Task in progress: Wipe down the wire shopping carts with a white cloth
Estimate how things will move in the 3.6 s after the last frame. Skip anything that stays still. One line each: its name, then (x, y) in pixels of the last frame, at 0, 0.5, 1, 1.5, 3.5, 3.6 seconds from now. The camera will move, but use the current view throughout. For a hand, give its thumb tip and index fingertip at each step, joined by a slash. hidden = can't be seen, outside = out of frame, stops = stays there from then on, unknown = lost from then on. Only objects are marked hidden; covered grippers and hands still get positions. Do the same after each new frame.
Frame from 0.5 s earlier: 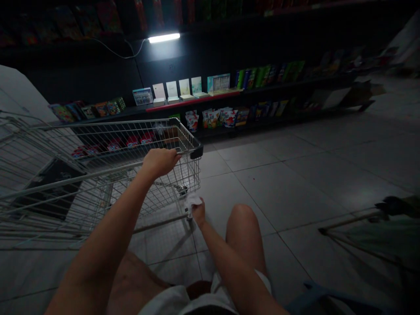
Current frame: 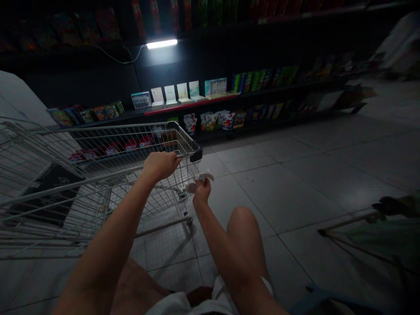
wire shopping cart: (98, 184) (98, 184) (95, 187) (92, 188) (79, 196) (79, 197)
white cloth: (201, 180) (212, 179) (201, 175) (218, 176) (187, 178) (187, 179)
left hand: (181, 158)/(173, 161) (184, 160)/(173, 163) (180, 161)/(169, 166) (177, 163)/(166, 169) (165, 185)/(152, 189) (164, 186)/(152, 189)
right hand: (197, 178)/(199, 176) (206, 182)/(207, 179) (201, 177)/(198, 173) (199, 180)/(199, 180) (170, 179)/(176, 181) (170, 179)/(176, 181)

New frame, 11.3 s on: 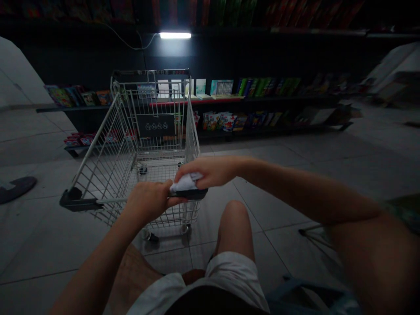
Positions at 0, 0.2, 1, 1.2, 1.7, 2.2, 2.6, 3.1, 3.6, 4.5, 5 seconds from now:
wire shopping cart: (148, 157) (151, 159) (160, 153) (160, 152) (162, 151) (161, 151) (159, 150) (158, 154) (160, 154) (148, 155) (144, 154)
white cloth: (186, 182) (197, 182) (192, 195) (189, 207) (191, 208) (204, 181) (197, 184) (190, 206) (197, 214) (184, 140) (169, 207)
left hand: (184, 198)/(169, 189) (185, 195)/(174, 184) (185, 178)/(178, 175) (179, 178)/(174, 174) (207, 174)/(190, 177) (200, 171)/(190, 178) (199, 172)/(187, 179) (194, 174)/(183, 181) (192, 171)/(183, 181) (182, 183)/(171, 185) (153, 195)/(140, 200)
right hand: (195, 184)/(177, 187) (208, 192)/(195, 185) (194, 203)/(187, 198) (189, 214)/(183, 211) (194, 217)/(184, 210) (204, 193)/(204, 180) (201, 204)/(196, 190) (193, 217)/(188, 204) (198, 213)/(195, 202) (190, 152)/(179, 144) (170, 216)/(164, 204)

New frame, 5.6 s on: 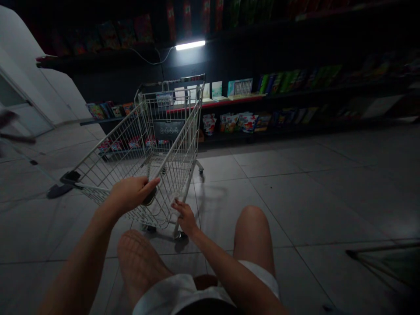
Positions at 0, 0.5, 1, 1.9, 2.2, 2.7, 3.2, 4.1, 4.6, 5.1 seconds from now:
wire shopping cart: (152, 157) (154, 160) (156, 161) (161, 157) (167, 156) (173, 152) (177, 151) (182, 153) (180, 152) (179, 155)
white cloth: (175, 207) (169, 218) (175, 217) (168, 171) (169, 179) (159, 164) (163, 152) (175, 172) (173, 199) (169, 207)
left hand: (157, 181)/(146, 195) (169, 160)/(163, 162) (170, 158)/(165, 160) (163, 165)/(158, 169) (161, 168)/(158, 172) (154, 182)/(147, 178) (147, 180)/(140, 186) (163, 163)/(158, 173) (159, 163)/(154, 174) (159, 163)/(153, 174)
right hand: (181, 217)/(171, 206) (171, 229)/(164, 217) (172, 213)/(173, 205) (166, 180)/(165, 167) (169, 185)/(166, 175) (163, 171)/(156, 163) (169, 159)/(162, 154) (173, 182)/(170, 169) (176, 209)/(170, 200) (171, 194)/(173, 192)

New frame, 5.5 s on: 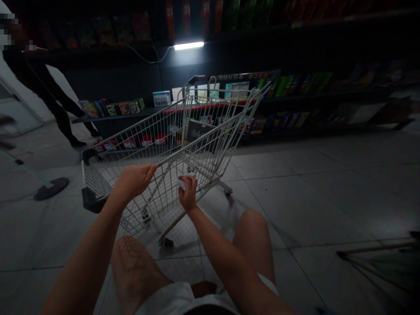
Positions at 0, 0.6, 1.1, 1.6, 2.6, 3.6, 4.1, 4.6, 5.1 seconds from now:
wire shopping cart: (176, 156) (175, 156) (175, 157) (174, 156) (167, 159) (164, 159) (157, 162) (149, 166) (148, 167)
white cloth: (184, 182) (191, 153) (195, 155) (217, 158) (190, 155) (195, 158) (200, 160) (205, 162) (198, 184)
left hand: (157, 166)/(151, 177) (156, 167)/(148, 179) (154, 168)/(146, 179) (155, 160)/(149, 165) (165, 154)/(157, 166) (163, 154)/(155, 166) (154, 158)/(146, 172) (190, 143)/(180, 153) (186, 146)/(176, 157)
right hand: (181, 187)/(180, 177) (192, 161)/(192, 152) (195, 164)/(194, 154) (215, 163)/(218, 155) (188, 164)/(185, 153) (190, 161)/(194, 154) unknown

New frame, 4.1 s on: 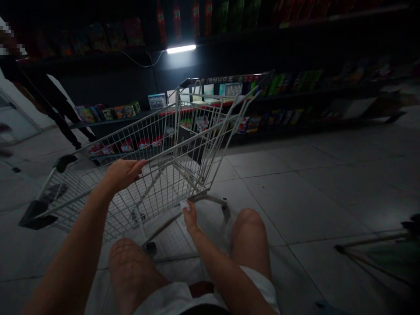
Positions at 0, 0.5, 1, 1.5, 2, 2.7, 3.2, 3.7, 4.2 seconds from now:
wire shopping cart: (151, 164) (143, 169) (142, 170) (139, 171) (134, 170) (126, 171) (122, 171) (119, 174) (122, 172)
white cloth: (194, 161) (198, 163) (194, 184) (208, 160) (203, 160) (224, 119) (185, 186) (183, 205) (209, 143)
left hand: (147, 161)/(141, 174) (182, 145)/(174, 155) (178, 148)/(169, 159) (173, 150)/(165, 162) (165, 153)/(157, 166) (156, 145)/(152, 146) (181, 145)/(170, 151) (178, 145)/(170, 151) (177, 147)/(166, 155)

